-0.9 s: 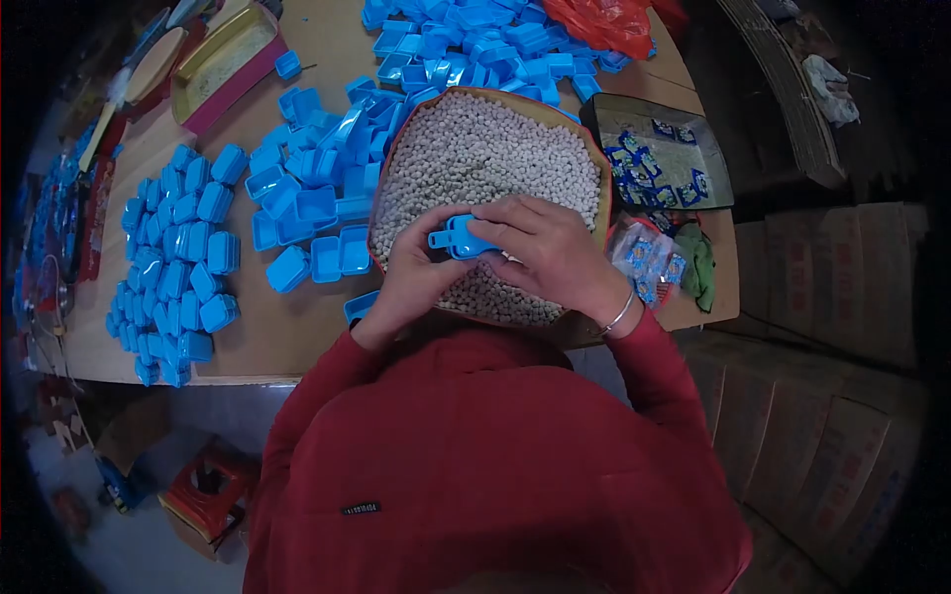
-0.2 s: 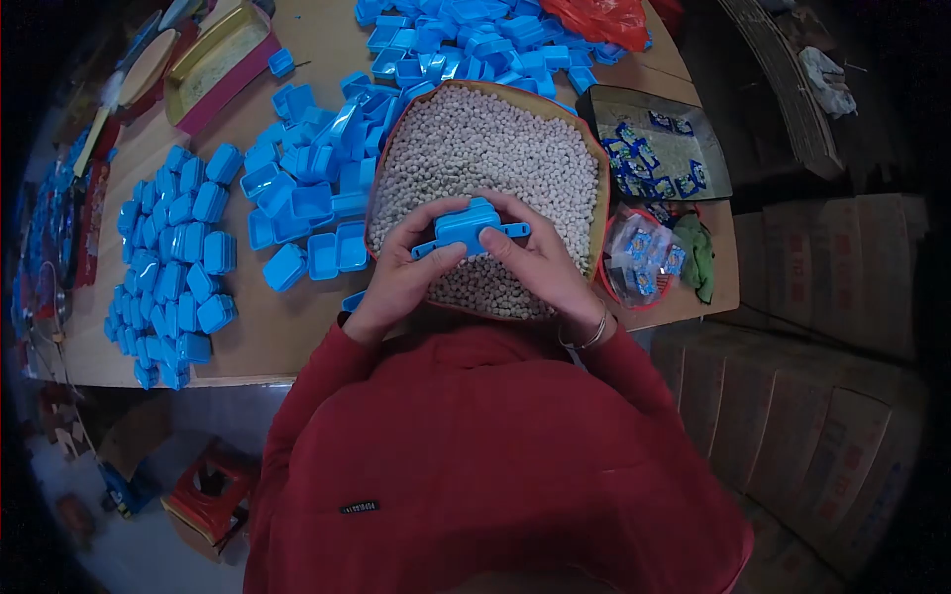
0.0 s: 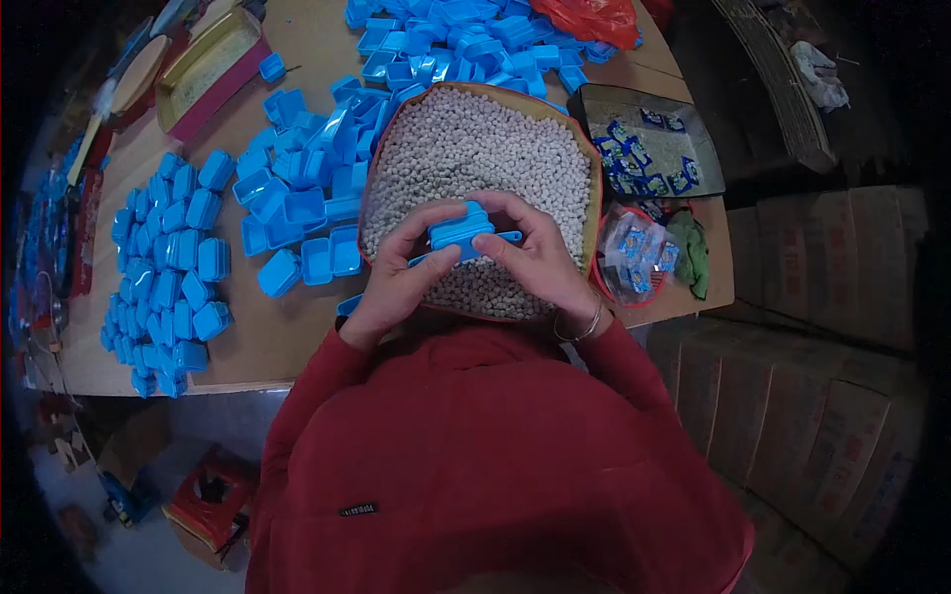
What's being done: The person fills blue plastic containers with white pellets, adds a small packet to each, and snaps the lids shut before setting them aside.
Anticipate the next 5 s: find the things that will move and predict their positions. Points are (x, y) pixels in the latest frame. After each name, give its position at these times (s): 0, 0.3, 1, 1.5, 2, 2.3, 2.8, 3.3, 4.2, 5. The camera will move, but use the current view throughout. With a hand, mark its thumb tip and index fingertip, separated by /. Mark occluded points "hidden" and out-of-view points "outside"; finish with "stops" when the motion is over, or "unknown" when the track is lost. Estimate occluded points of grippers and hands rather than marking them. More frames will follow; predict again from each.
closed blue plastic container: (462, 232) (460, 220) (450, 230) (415, 218) (391, 247) (393, 257) (276, 277) (240, 289) stops
open blue plastic container: (272, 67) (272, 67) (272, 67) (272, 67) (272, 67) (272, 67) (272, 67) (268, 67) (400, 226) (459, 242)
left hand: (458, 255)/(461, 211) (453, 243)/(448, 197) (477, 245)/(468, 209) (423, 243)/(399, 196) (414, 260)/(389, 213) (405, 262)/(382, 219) (276, 269)/(256, 255) (228, 277)/(213, 266) (395, 240)/(386, 205) (456, 268)/(458, 221)
right hand: (476, 246)/(472, 197) (465, 248)/(470, 190) (448, 259)/(469, 203) (436, 246)/(442, 201) (442, 246)/(419, 235) (413, 247)/(407, 243) (338, 253)/(328, 243) (259, 93)/(262, 83) (415, 263)/(414, 240) (527, 258)/(517, 245)

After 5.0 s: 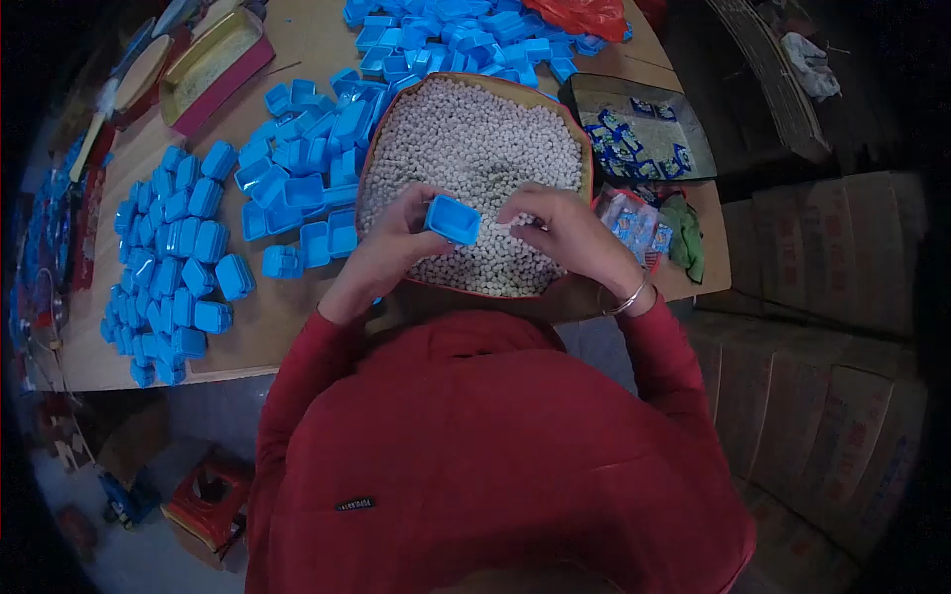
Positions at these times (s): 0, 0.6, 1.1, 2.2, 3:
open blue plastic container: (453, 220) (464, 224) (456, 214) (450, 224) (264, 312)
handful of white pellets: (516, 223) (472, 219) (456, 215) (451, 224) (270, 310)
left hand: (450, 243)/(452, 199) (463, 241)/(466, 201) (447, 231)/(453, 189) (461, 224)/(457, 209) (259, 303)/(255, 296)
right hand: (520, 234)/(509, 220) (487, 229)/(472, 203) (524, 239)/(522, 235) (551, 208)/(554, 198) (266, 104)/(270, 95)

